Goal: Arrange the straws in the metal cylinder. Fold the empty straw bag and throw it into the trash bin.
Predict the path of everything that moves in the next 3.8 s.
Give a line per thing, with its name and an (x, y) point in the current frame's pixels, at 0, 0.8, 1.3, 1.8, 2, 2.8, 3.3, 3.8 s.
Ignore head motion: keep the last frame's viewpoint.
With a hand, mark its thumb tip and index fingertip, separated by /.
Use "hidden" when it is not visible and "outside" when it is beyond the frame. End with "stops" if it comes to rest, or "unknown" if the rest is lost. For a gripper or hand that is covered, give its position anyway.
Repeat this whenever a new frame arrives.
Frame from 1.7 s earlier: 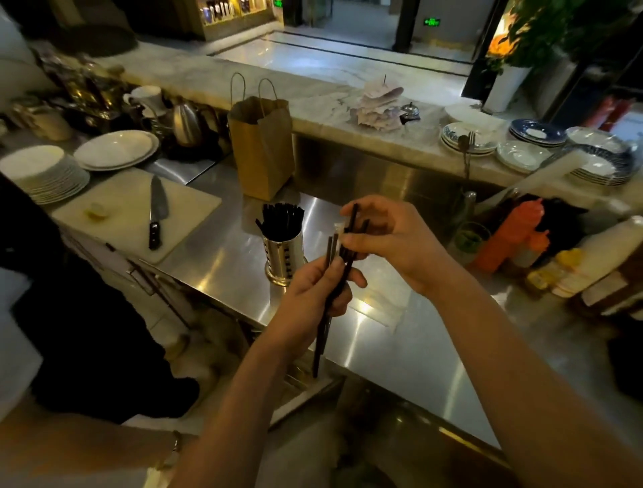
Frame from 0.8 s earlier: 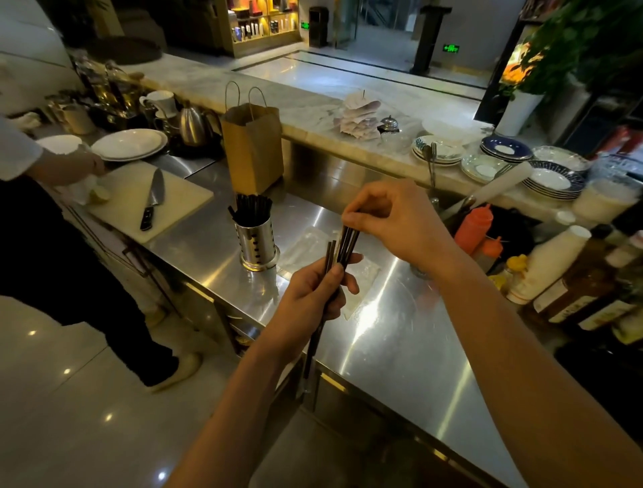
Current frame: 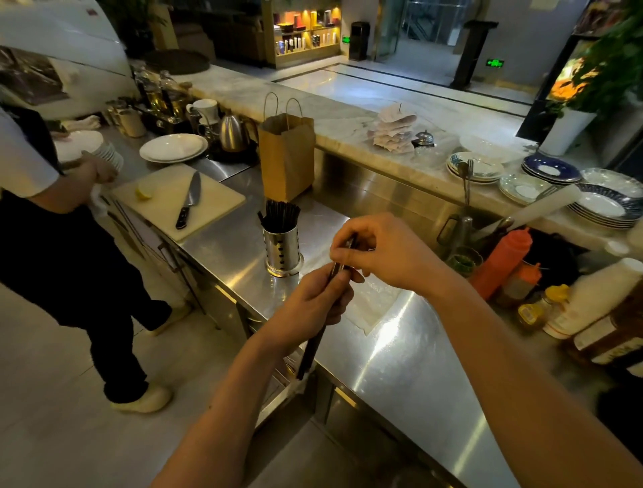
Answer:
bunch of black straws: (325, 305) (324, 220) (287, 186) (291, 199) (291, 206) (291, 212) hidden hidden
clear plastic straw bag: (364, 295) (364, 295) (364, 295) (364, 295) (364, 295) (364, 295) (364, 295) (351, 282)
left hand: (343, 271)/(360, 284) (325, 227)/(335, 236) (291, 191)/(290, 200) (290, 209)/(295, 211) (288, 213)/(289, 209) (288, 220)/(285, 212) (331, 271)/(316, 268) (330, 284)/(314, 289)
right hand: (334, 252)/(330, 247) (327, 197)/(324, 190) (286, 168)/(287, 165) (291, 193)/(289, 191) (292, 202)/(290, 201) (302, 203)/(292, 199) (360, 246)/(365, 234) (369, 266)/(373, 265)

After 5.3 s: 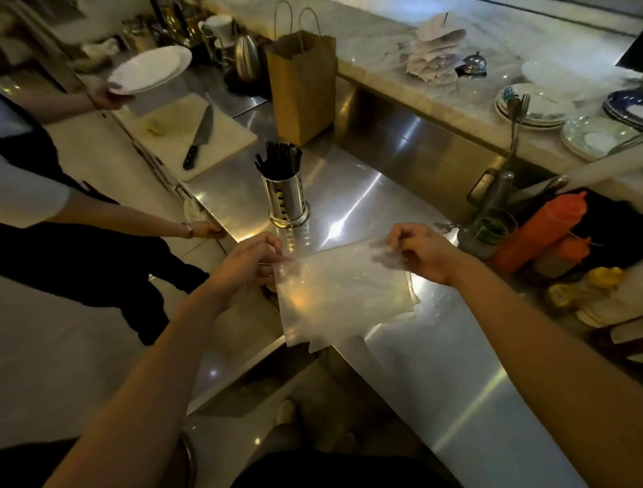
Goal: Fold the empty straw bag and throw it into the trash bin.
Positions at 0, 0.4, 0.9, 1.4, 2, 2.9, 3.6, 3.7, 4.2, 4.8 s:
clear plastic straw bag: (344, 290) (309, 296) (283, 275) (274, 278) (270, 300) (263, 277) (225, 268) (215, 268) (181, 271) (160, 278)
left hand: (281, 254)/(289, 252) (299, 283)/(302, 278) (284, 266)/(281, 265) (266, 261)/(275, 253) (255, 271)/(266, 266) (271, 282)/(278, 265) (232, 234)/(228, 237) (225, 228)/(218, 237) (200, 231)/(207, 236) (209, 230)/(212, 237)
right hand: (390, 252)/(390, 250) (337, 212)/(326, 213) (323, 263)/(321, 252) (320, 271)/(314, 251) (330, 272)/(317, 265) (335, 248)/(310, 235) (282, 255)/(304, 234) (278, 253)/(300, 234) (263, 221)/(281, 223) (250, 225)/(251, 227)

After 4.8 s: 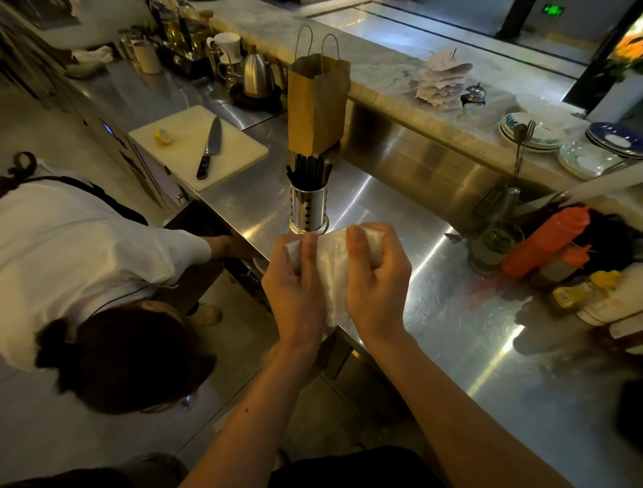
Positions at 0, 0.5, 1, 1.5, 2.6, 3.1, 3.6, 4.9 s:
clear plastic straw bag: (333, 270) (331, 273) (336, 272) (268, 287) outside outside outside outside
left hand: (310, 232)/(318, 239) (320, 241)/(323, 241) (322, 235)/(330, 238) (225, 263)/(235, 271) outside outside outside outside
right hand: (357, 227)/(353, 229) (345, 233)/(342, 235) (351, 231)/(346, 232) (294, 240)/(295, 241) outside outside outside outside

